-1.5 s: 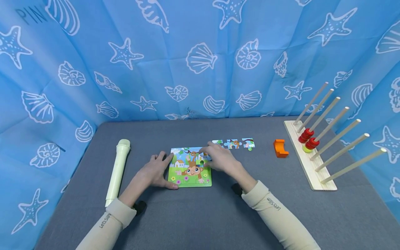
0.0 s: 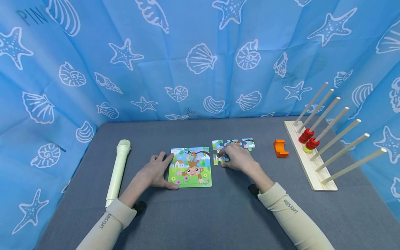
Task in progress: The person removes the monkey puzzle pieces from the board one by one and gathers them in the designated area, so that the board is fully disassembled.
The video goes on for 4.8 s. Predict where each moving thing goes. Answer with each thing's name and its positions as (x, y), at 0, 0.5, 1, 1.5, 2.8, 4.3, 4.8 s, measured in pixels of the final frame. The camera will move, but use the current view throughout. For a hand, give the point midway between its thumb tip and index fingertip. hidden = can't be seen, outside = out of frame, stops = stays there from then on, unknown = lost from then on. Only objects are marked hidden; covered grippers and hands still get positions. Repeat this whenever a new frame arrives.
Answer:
right hand: (224, 160) (224, 161) (222, 160) (209, 160) (186, 168) stops

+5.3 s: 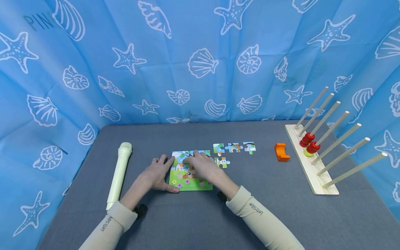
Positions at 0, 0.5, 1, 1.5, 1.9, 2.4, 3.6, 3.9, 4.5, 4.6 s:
puzzle piece with monkey body: (189, 167) (194, 168) (210, 163) (229, 161) (237, 163) stops
right hand: (191, 169) (195, 166) (211, 161) (230, 160) (238, 162) (239, 162) (233, 160) (220, 162) (200, 169) (200, 170)

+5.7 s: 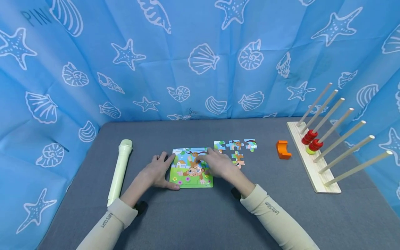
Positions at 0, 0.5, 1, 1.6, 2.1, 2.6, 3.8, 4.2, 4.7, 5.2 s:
puzzle piece with green tree: (204, 165) (203, 165) (203, 164) (209, 162) (230, 158) (251, 158) (252, 158) stops
right hand: (203, 169) (204, 169) (204, 168) (211, 164) (233, 159) (253, 159) (250, 159) (236, 161) (207, 166) (183, 178)

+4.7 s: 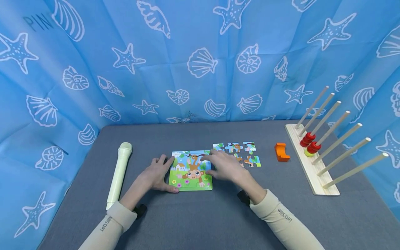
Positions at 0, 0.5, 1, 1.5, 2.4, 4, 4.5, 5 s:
puzzle corner piece with flowers: (177, 182) (177, 182) (176, 181) (176, 182) (177, 181) (216, 175) (222, 177) (223, 176)
right hand: (206, 168) (182, 180) (179, 185) (180, 185) (179, 182) (219, 177) (224, 179) (219, 179)

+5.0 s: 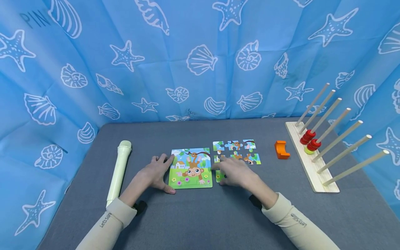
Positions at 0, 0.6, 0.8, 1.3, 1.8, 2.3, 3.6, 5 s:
puzzle piece with monkey face: (191, 181) (191, 181) (191, 181) (189, 181) (188, 181) (189, 180) (215, 175) (235, 177)
right hand: (219, 177) (197, 180) (192, 182) (190, 184) (191, 184) (192, 183) (218, 177) (232, 175)

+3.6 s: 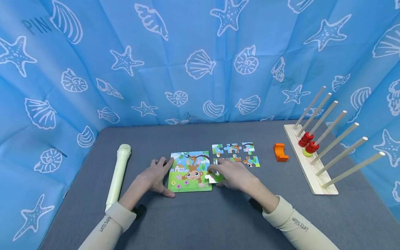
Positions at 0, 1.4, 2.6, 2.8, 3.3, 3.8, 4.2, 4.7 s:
puzzle piece with monkey face: (214, 178) (235, 179) (240, 179) stops
green puzzle corner piece: (203, 184) (203, 184) (203, 184) (201, 184) (202, 183) (202, 182) (202, 182) (211, 179)
right hand: (217, 180) (231, 177) (202, 185) (202, 186) (203, 186) (203, 184) (204, 183) (215, 181)

